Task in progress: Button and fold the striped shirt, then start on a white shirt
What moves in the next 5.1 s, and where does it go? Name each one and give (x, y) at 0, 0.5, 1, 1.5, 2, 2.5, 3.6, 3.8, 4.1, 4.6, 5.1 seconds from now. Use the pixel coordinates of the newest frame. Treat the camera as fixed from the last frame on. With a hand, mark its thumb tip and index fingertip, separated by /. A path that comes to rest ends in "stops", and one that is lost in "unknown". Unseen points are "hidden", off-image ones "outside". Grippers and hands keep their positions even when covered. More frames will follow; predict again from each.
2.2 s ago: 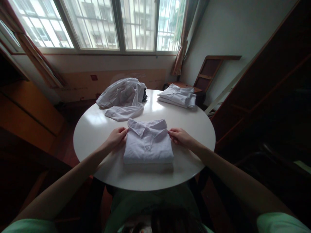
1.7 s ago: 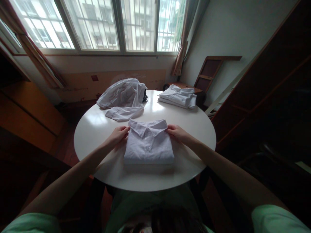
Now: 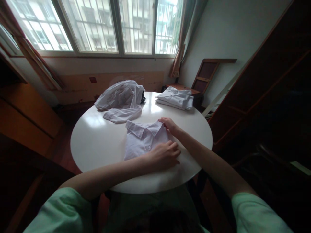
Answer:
folded white collared shirt: (147, 138) (147, 139) (146, 136) (149, 141) (148, 139) (150, 145) stops
left hand: (179, 163)/(177, 157) (174, 156)/(174, 158) (174, 153)/(172, 153) (132, 120)/(127, 128) (131, 120)/(129, 124) (137, 121)/(134, 124) (134, 120)/(134, 124) (135, 126)/(135, 122) (136, 123)/(134, 119) (138, 123)/(136, 119) (138, 124)/(137, 122)
right hand: (159, 120)/(162, 123) (159, 119)/(161, 122) (159, 121)/(159, 124) (159, 119)/(161, 123) (159, 121)/(159, 122) (162, 122)/(163, 124) (160, 126)/(162, 126) (160, 126)/(162, 126) (160, 127)/(161, 127) (165, 120)/(169, 128) (167, 128)/(167, 131)

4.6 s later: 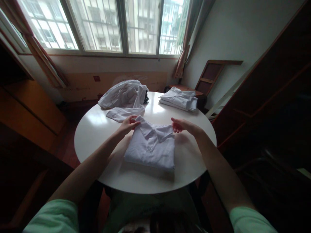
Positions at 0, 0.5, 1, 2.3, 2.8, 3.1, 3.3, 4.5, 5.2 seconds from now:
folded white collared shirt: (152, 145) (152, 144) (152, 144) (154, 136) (156, 133) (156, 133) (156, 133) (160, 130) (161, 128)
left hand: (142, 123)/(139, 119) (142, 123)/(140, 122) (142, 122)/(140, 121) (141, 128)/(136, 130) (140, 127)/(140, 128) (139, 129)/(141, 129) (139, 129)/(141, 129) (148, 126)/(143, 128) (144, 136)/(144, 138)
right hand: (169, 120)/(172, 129) (171, 128)/(171, 132) (172, 132)/(164, 128) (168, 125)/(166, 126) (168, 127)/(165, 126) (167, 126)/(165, 126) (167, 126)/(165, 126) (171, 130)/(168, 129) (173, 129)/(171, 127)

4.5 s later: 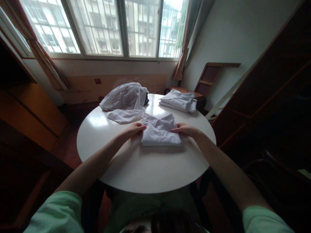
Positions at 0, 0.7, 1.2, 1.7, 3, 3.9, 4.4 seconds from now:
left hand: (148, 127)/(143, 129) (144, 136)/(144, 138) (144, 137)/(145, 138) (144, 139)/(144, 140) (143, 138)/(142, 139) (144, 135)/(143, 135) (145, 134)/(141, 138)

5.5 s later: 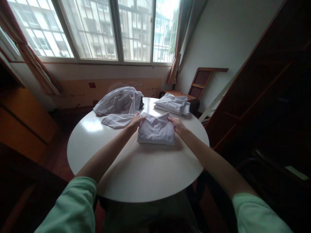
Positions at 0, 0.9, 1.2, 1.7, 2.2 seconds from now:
right hand: (167, 118)/(166, 118) (157, 120)/(159, 118) (158, 120)/(160, 119) (157, 122)/(160, 121) (163, 126)/(162, 125)

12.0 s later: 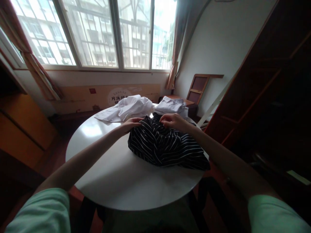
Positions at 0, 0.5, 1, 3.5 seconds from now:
black striped shirt: (163, 144) (159, 146) (158, 145) (149, 136)
left hand: (143, 125)/(147, 121) (128, 134)/(130, 136) unknown
right hand: (161, 123)/(160, 123) (168, 137)/(171, 134) (176, 128)/(179, 128) (211, 130)/(211, 133)

